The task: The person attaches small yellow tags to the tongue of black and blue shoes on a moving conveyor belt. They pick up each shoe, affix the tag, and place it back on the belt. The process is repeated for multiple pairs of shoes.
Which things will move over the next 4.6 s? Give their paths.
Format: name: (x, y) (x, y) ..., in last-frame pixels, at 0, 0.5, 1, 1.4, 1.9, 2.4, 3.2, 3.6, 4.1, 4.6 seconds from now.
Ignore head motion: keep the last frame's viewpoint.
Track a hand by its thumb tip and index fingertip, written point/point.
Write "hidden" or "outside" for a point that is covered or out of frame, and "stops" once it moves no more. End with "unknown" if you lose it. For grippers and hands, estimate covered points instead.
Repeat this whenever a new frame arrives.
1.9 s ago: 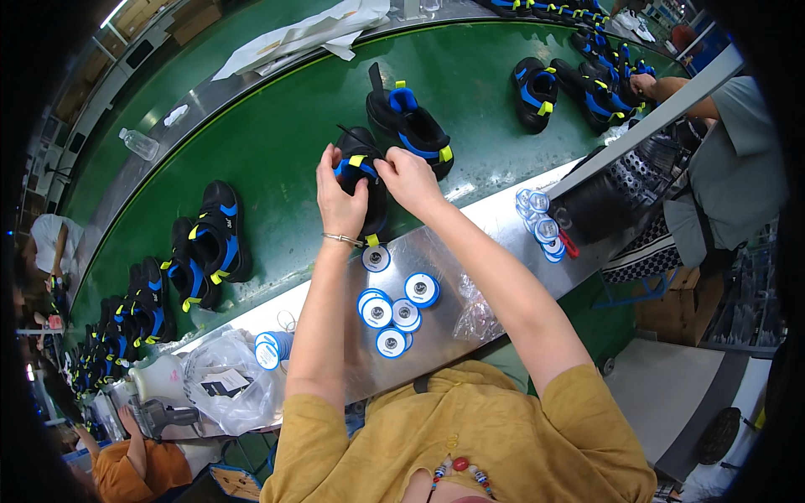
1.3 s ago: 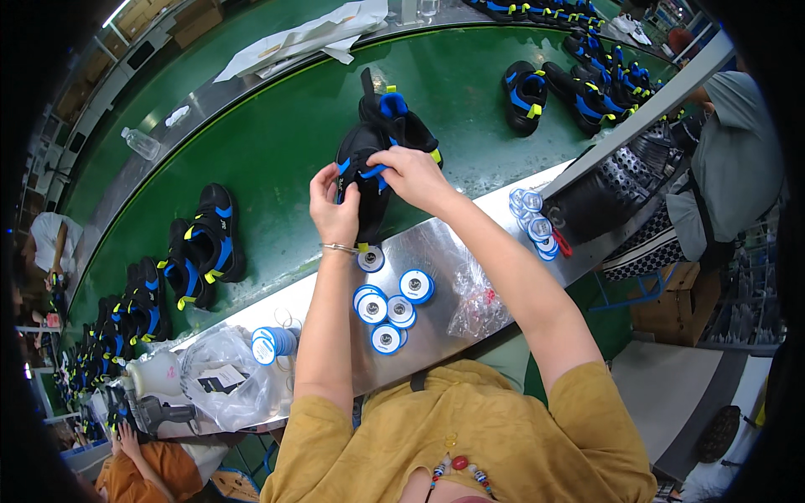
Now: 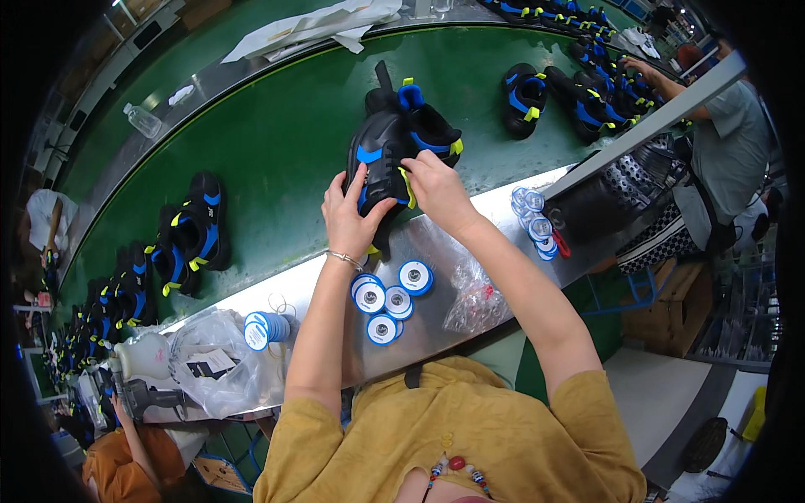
black and blue shoe: (380, 170) (362, 170) (355, 172) (327, 165) (289, 161) stops
black and blue shoe: (419, 123) (419, 123) (419, 123) (396, 129) (393, 161) (384, 160) (380, 168) (376, 171) (367, 171) (358, 170)
left hand: (392, 203)/(364, 167) (383, 206)/(358, 171) (366, 215)/(364, 186) (324, 187)/(315, 163) (357, 143)/(334, 126) (363, 161)/(346, 139) (360, 164)/(364, 148) (362, 170)/(357, 166) (358, 183)/(349, 181) (350, 180)/(340, 154)
right hand: (411, 179)/(406, 163) (395, 202)/(387, 182) (405, 200)/(394, 180) (430, 157)/(430, 148) (400, 167)/(417, 163) (410, 151)/(395, 135) (394, 151)/(380, 146) (378, 159)/(367, 148) (365, 171)/(364, 165) (364, 191)/(350, 174)

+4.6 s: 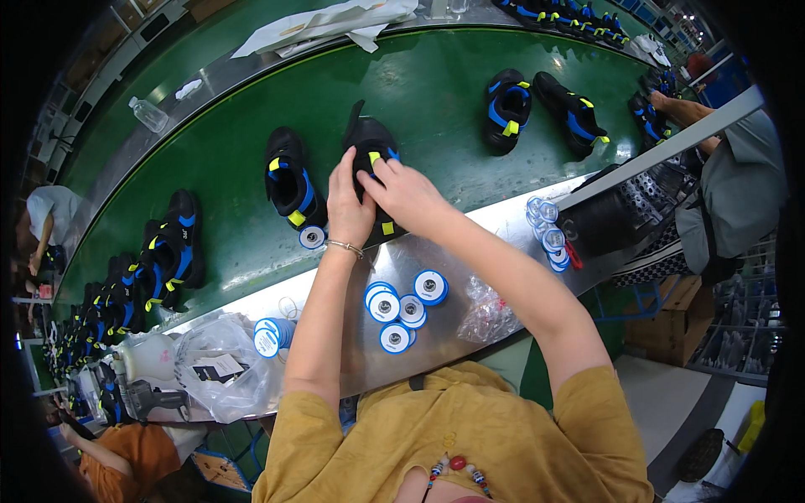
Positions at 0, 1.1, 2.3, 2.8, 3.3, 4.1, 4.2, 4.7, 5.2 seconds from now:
black and blue shoe: (376, 174) (395, 174) (377, 175) (365, 186) (341, 183) (346, 223) stops
left hand: (367, 183)/(358, 157) (360, 200)/(363, 187) (342, 194)/(342, 182) (341, 193)/(316, 169) (311, 180)/(302, 184) (502, 314)/(507, 284) (500, 319)/(505, 286) (498, 314)/(504, 280) (459, 291)/(465, 268)
right hand: (381, 195)/(367, 177) (413, 168)/(413, 166) (387, 190)/(385, 178) (417, 187)/(413, 157) (551, 238)/(544, 232) (508, 206)/(509, 211) (529, 191)/(528, 193) (538, 182)/(532, 185) (564, 226)/(556, 227)

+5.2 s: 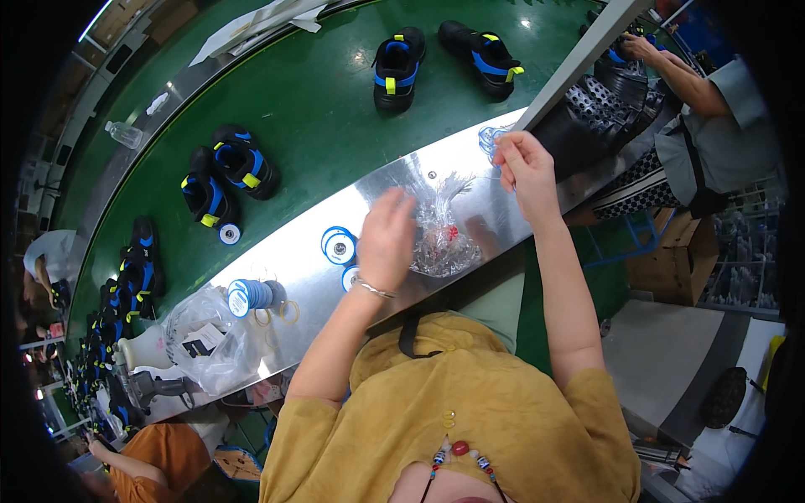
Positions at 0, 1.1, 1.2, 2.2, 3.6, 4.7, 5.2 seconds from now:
black and blue shoe: (398, 72) (398, 72) (398, 72) (398, 72) (363, 84) (349, 89) (340, 90)
round blue and white tag: hidden (376, 214) (376, 213) (376, 210) (401, 134) hidden (358, 134)
left hand: (411, 226)/(411, 201) (376, 210)/(373, 206) (375, 210)/(373, 207) (369, 187)/(374, 200) (366, 129)/(363, 126) (354, 135)/(352, 133) (344, 122)/(343, 124)
right hand: (503, 141)/(495, 145) (405, 210)/(410, 209) (404, 209)/(410, 209) (379, 197)/(381, 190) (399, 123)/(400, 124) (370, 127)/(372, 128) (367, 115)/(365, 112)

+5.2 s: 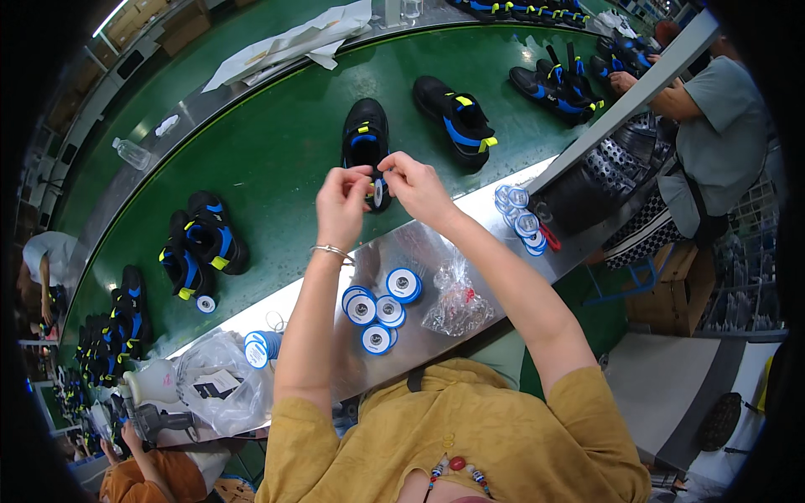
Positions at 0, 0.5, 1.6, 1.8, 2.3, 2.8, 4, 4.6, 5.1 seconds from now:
black and blue shoe: (365, 148) (359, 150) (343, 155) (346, 155) (347, 167) (297, 202) stops
round blue and white tag: (379, 192) (374, 201) (356, 212) (351, 213) (350, 214) (339, 243) stops
round blue and white tag: (401, 282) (401, 282) (401, 282) (401, 282) (401, 282) hidden (400, 275) (396, 274) (393, 267)
left hand: (365, 178)/(363, 180) (369, 184)/(367, 188) (353, 203)/(351, 177) (350, 205)/(348, 177) (332, 202)/(334, 197) (435, 262)/(437, 239) (402, 276)/(389, 263) (397, 265)/(394, 257) (396, 265)/(390, 261)
right hand: (389, 172)/(386, 168) (379, 175)/(379, 175) (359, 200)/(360, 199) (357, 204)/(359, 204) (430, 170)/(427, 171) (466, 224)/(467, 222) (490, 219)/(477, 212) (442, 263)/(440, 261) (407, 263)/(410, 263)

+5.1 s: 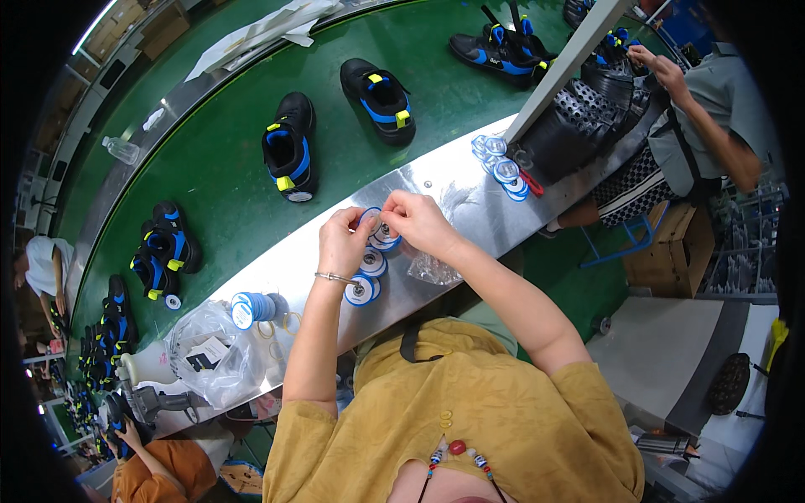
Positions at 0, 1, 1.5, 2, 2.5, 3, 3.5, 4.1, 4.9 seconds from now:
black and blue shoe: (379, 101) (379, 101) (360, 95) (334, 118) (304, 136) stops
round blue and white tag: (370, 220) (383, 229) (472, 212) (434, 208) (469, 200) (440, 211) (478, 198) (477, 198) (484, 202)
pile of round blue and white tags: (369, 263) (369, 263) (369, 263) (369, 263) (361, 260) (379, 250) (390, 236) stops
left hand: (374, 219)/(368, 218) (378, 206)/(377, 218) (390, 122)/(379, 113) (324, 151)/(321, 139) (341, 245)/(314, 223) (364, 231)/(347, 217) (343, 228)/(341, 221) (352, 223)/(351, 219) (351, 220)/(352, 231)
right hand: (383, 215)/(387, 216) (392, 224)/(399, 225) (474, 209)/(476, 212) (435, 210)/(438, 212) (471, 199)/(473, 200) (441, 216)/(444, 216) (480, 196)/(480, 198) stops

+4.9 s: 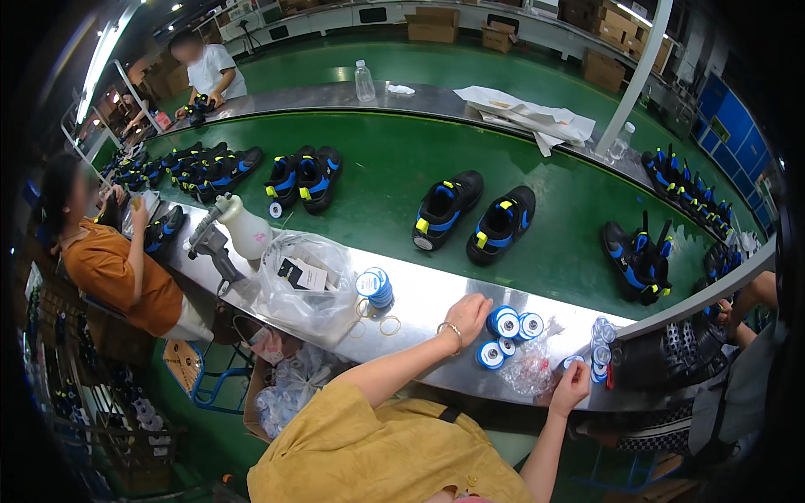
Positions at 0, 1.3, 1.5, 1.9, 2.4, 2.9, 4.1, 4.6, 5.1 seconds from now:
black and blue shoe: (626, 262) (626, 262) (631, 253) (610, 252) (598, 240) (592, 256) (576, 260) (572, 258) (569, 255)
black and blue shoe: (654, 262) (654, 262) (654, 262) (646, 264) (612, 264) (600, 266) stops
round blue and white tag: (574, 365) (566, 359) (563, 361) (559, 364) (563, 362) (566, 362) (586, 300) hidden hidden
left hand: (490, 302)/(481, 309) (587, 261)/(579, 262) (634, 280)/(632, 268) (649, 298)/(643, 284) (606, 287)/(606, 274) (575, 279)/(587, 262) (562, 281)/(559, 281) (558, 282)/(555, 282) (554, 278)/(551, 279)
right hand: (574, 363)/(574, 364) (563, 360)/(565, 362) (560, 363)/(561, 365) (557, 369)/(560, 370) (561, 365)/(562, 367) (565, 364)/(565, 366) (582, 308)/(583, 307) (581, 306)/(582, 304) (564, 292)/(565, 292)

